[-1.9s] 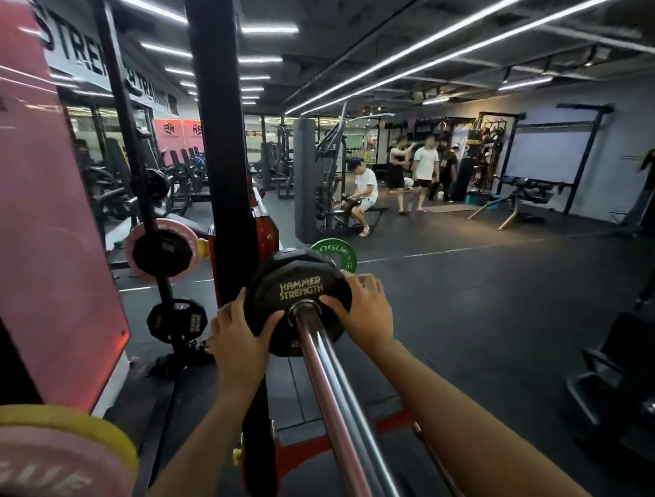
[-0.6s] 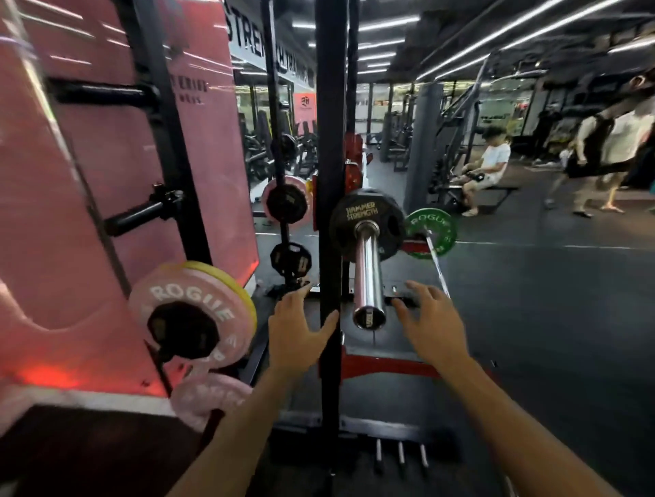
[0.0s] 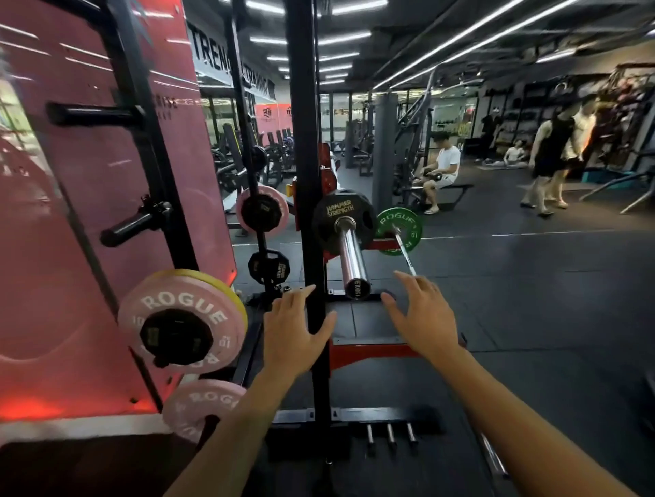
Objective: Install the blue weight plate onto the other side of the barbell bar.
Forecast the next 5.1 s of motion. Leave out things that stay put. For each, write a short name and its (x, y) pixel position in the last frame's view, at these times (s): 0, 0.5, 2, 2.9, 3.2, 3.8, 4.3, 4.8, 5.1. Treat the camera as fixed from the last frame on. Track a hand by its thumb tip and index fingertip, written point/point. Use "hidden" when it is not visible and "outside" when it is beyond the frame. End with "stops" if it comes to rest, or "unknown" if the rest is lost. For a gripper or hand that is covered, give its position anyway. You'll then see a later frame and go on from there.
left hand: (332, 311)/(313, 286) (401, 354)/(383, 323) outside (622, 213)/(602, 206) (584, 200)/(567, 195) (536, 175)/(523, 173) (484, 165)/(474, 164) (455, 158)/(448, 156) (431, 152)/(422, 152)
right hand: (385, 295)/(397, 275) (436, 333)/(456, 307) outside (650, 204)/(653, 198) (604, 194)/(606, 189) (544, 171)/(544, 167) (491, 162)/(490, 158) (461, 155)/(460, 152) (434, 151)/(432, 148)

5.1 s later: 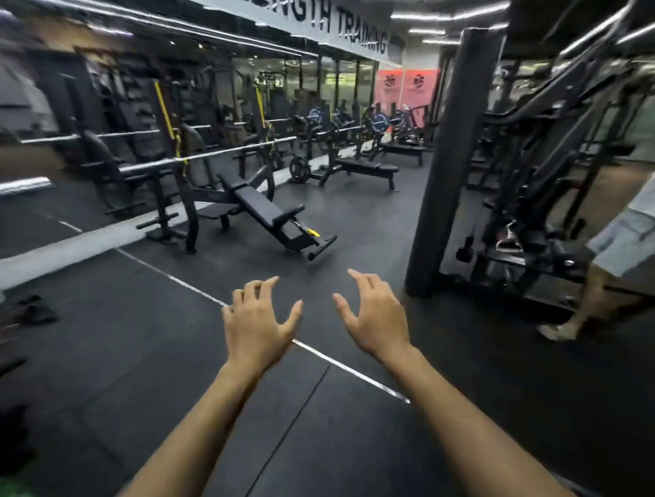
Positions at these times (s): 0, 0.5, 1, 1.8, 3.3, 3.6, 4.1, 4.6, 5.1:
left hand: (299, 301)/(273, 279) (272, 214)/(254, 205) (247, 180)/(229, 175) (151, 162)/(131, 163) outside outside outside outside outside
right hand: (338, 295)/(351, 271) (292, 206)/(298, 195) (261, 175)/(262, 168) (159, 155)/(155, 149) outside outside outside outside outside

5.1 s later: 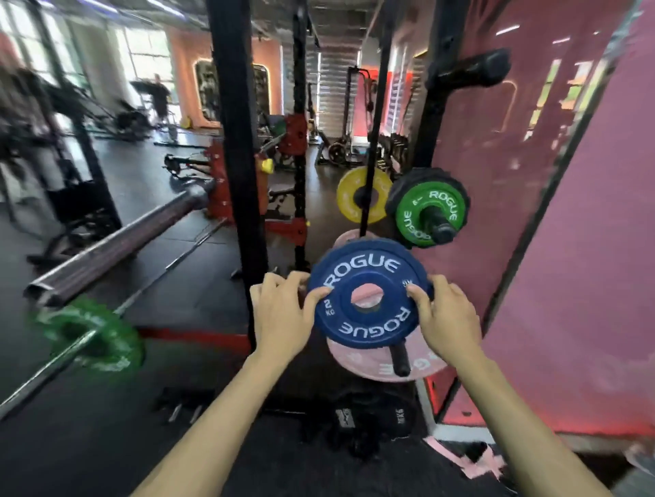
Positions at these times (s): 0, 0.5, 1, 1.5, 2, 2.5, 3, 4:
blue Rogue weight plate: (367, 294) (128, 329) (45, 296) (93, 265) (138, 231) (185, 198) (190, 195) (193, 197)
left hand: (324, 284)/(309, 283) (36, 346)/(23, 348) outside (40, 262)/(37, 258) (94, 228)/(92, 230) (153, 195)/(148, 199) (159, 195)/(152, 193) (8, 234)/(9, 218)
right hand: (412, 284)/(426, 288) (174, 300)/(203, 294) (61, 275)/(106, 278) (103, 252)/(142, 252) (149, 220)/(177, 225) (195, 186)/(215, 191) (204, 185)/(224, 186) (114, 254)/(140, 229)

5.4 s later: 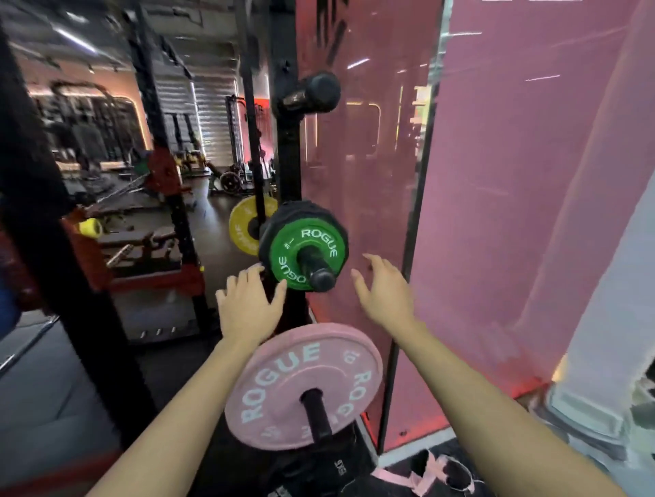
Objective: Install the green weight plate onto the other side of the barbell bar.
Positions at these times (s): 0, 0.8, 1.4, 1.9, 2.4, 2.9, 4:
small green Rogue weight plate: (308, 254) (313, 262) (332, 302) (240, 351) outside outside outside
left hand: (281, 281)/(260, 272) (288, 258)/(271, 258) (301, 287)/(286, 289) (169, 350)/(153, 350) outside unknown
right hand: (356, 271)/(366, 257) (345, 253)/(356, 252) (363, 300)/(373, 294) (280, 348)/(299, 325) outside outside outside

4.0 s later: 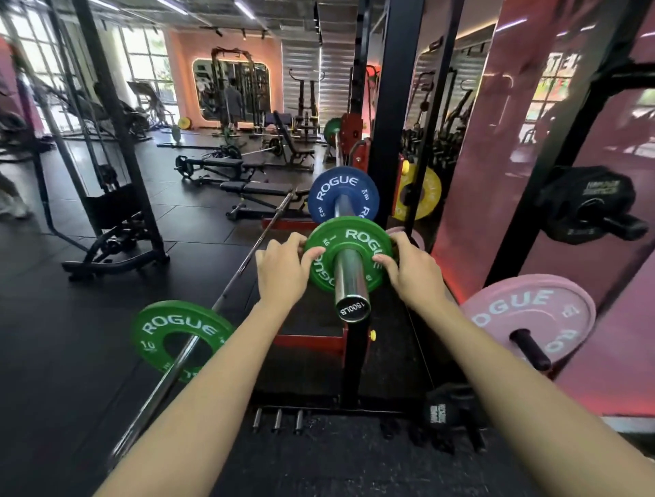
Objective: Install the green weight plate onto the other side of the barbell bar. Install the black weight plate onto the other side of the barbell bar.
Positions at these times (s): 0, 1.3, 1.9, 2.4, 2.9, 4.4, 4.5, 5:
small green Rogue weight plate: (348, 256) (344, 204) stops
left hand: (319, 245)/(303, 245) (326, 203)/(303, 192) (313, 247)/(284, 235) (343, 301)/(307, 278) (653, 367)/(602, 324) (566, 209)/(544, 193) (563, 208)/(541, 194) (568, 210)/(553, 201)
right hand: (377, 253)/(389, 240) (368, 201)/(388, 195) (377, 246)/(392, 235) (399, 298)/(418, 272) outside (639, 211)/(652, 197) (627, 207)/(641, 188) (633, 206)/(636, 191)

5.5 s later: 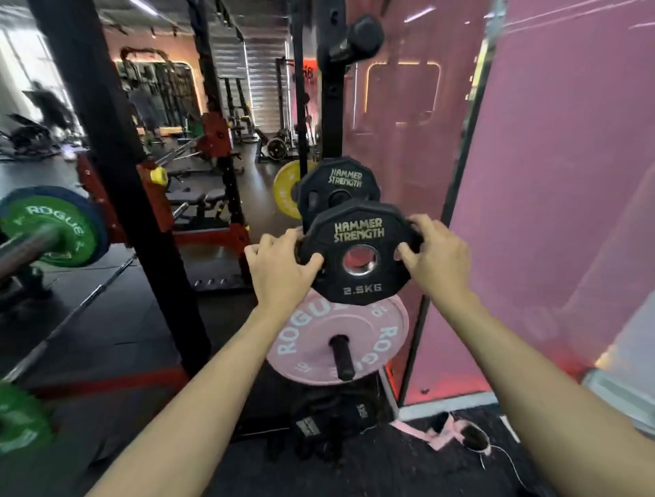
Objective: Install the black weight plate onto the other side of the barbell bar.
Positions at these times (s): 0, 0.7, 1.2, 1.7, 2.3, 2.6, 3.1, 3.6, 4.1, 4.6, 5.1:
black Hammer Strength weight plate: (359, 255) (318, 385) outside outside outside outside outside outside (32, 232) (2, 238) (2, 238)
left hand: (317, 254)/(302, 243) (247, 389)/(225, 365) outside outside outside outside outside outside (9, 234)/outside outside outside
right hand: (401, 246)/(409, 222) (387, 369)/(394, 330) outside outside outside outside outside outside/(51, 218) (40, 225)/(93, 205) outside/(47, 228) outside

